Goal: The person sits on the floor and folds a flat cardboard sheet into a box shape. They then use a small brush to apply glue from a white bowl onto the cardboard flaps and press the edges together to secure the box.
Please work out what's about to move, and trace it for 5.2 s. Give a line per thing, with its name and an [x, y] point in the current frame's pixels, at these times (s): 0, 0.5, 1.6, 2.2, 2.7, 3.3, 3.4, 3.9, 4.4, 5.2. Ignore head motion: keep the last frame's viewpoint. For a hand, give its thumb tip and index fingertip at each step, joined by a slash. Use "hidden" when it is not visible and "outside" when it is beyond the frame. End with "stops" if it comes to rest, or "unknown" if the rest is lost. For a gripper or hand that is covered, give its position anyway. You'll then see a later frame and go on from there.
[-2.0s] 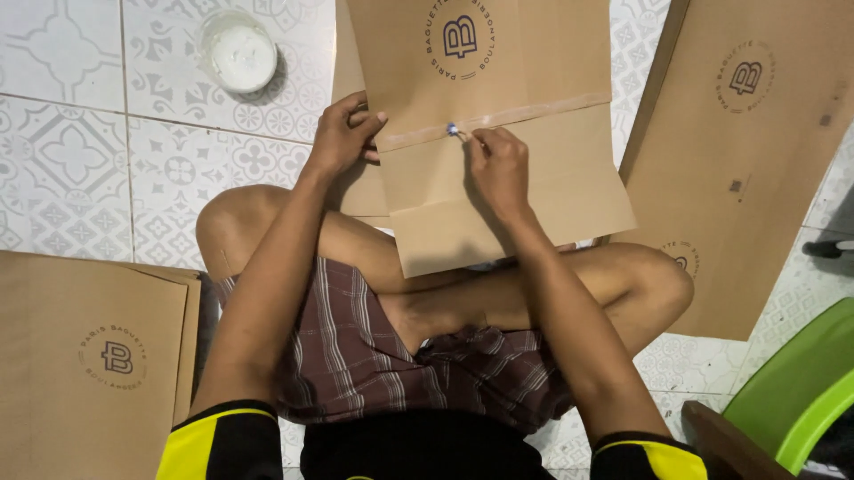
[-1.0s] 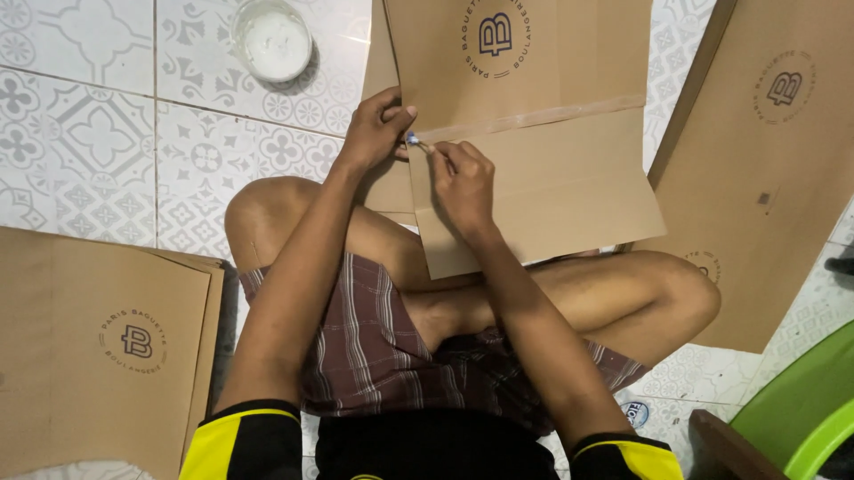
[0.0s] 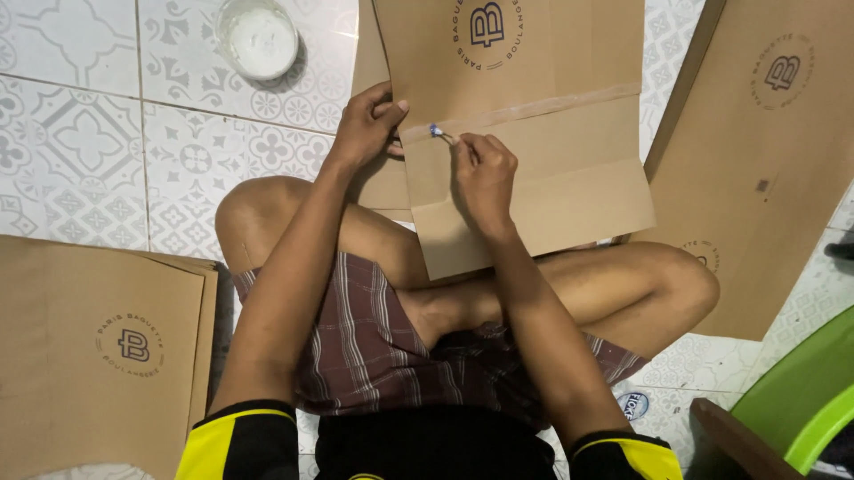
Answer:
brown cardboard sheet with logo: [518, 113] [521, 117] [516, 116] [505, 97] [486, 79] [495, 96] [496, 96] [493, 69] [490, 76] [494, 79]
small blue-tipped glue brush: [448, 137] [461, 137] [660, 95] [339, 54] [284, 52] stops
left hand: [406, 103]/[415, 91] [407, 103]/[416, 91] [404, 101]/[401, 109] [394, 158]/[377, 95] [347, 125]/[344, 71] [361, 174]/[379, 171] [371, 164]/[375, 156] [371, 93]/[345, 55] [371, 92]/[350, 57] [366, 78]/[357, 58]
right hand: [459, 142]/[457, 140] [473, 140]/[471, 136] [683, 102]/[676, 101] [343, 49]/[373, 85] [486, 102]/[481, 91] [613, 212]/[603, 186] [628, 194]/[617, 179] [607, 124]/[627, 110] [597, 121]/[617, 103] [604, 108]/[618, 95]

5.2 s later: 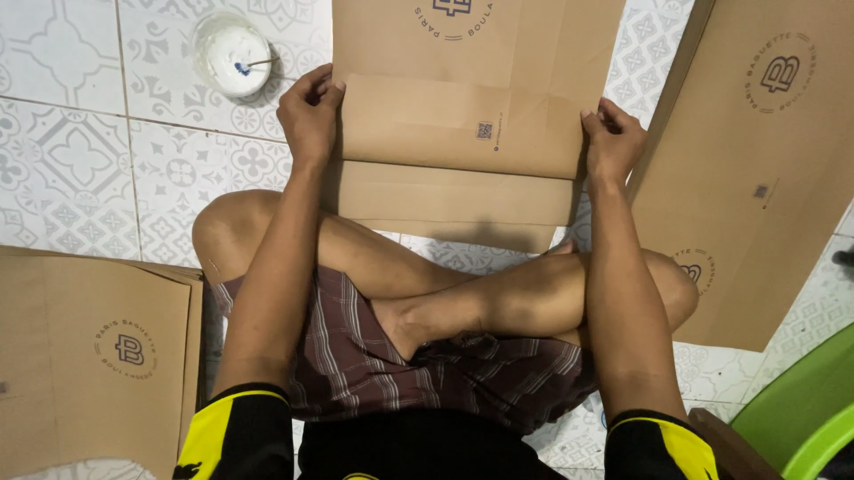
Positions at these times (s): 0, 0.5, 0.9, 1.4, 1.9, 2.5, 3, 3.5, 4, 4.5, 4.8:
left hand: [339, 87]/[331, 67] [339, 84]/[332, 71] [339, 82]/[332, 71] [339, 84]/[332, 74] [335, 82]/[330, 73] [334, 84]/[331, 76] [330, 85]/[334, 80] [342, 91]/[353, 90] [396, 114]/[377, 79] [382, 115]/[376, 79] [394, 113]/[375, 77]
right hand: [585, 112]/[600, 98] [588, 110]/[603, 99] [591, 110]/[601, 101] [590, 112]/[603, 102] [591, 108]/[599, 104] [591, 107]/[600, 104] [592, 107]/[598, 104] [594, 109]/[595, 109] [541, 116]/[537, 98] [386, 118]/[389, 83] [422, 126]/[438, 86]

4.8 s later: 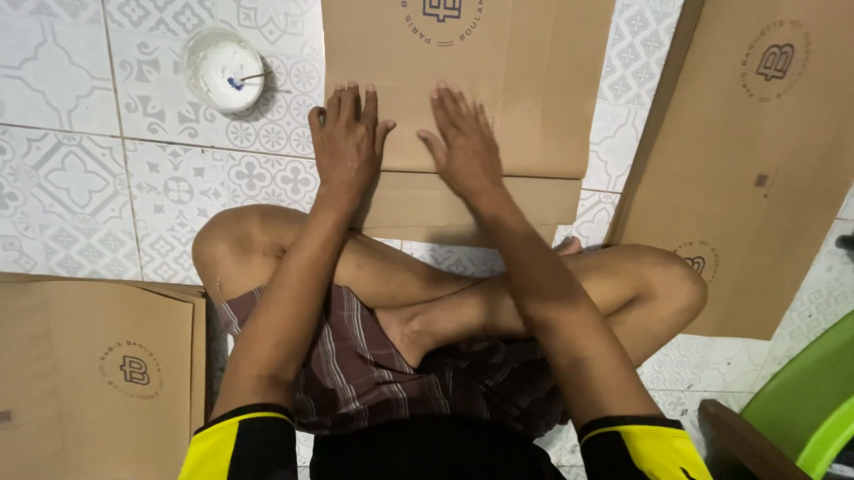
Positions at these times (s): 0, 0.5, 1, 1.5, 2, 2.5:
left hand: [390, 121]/[369, 87] [389, 121]/[370, 91] [547, 164]/[550, 126] [379, 133]/[380, 85] [380, 132]/[379, 83] [383, 131]/[365, 76]
right hand: [419, 132]/[433, 91] [555, 125]/[567, 86] [554, 124]/[566, 90] [558, 123]/[567, 88] [375, 127]/[384, 79] [573, 147]/[601, 105]

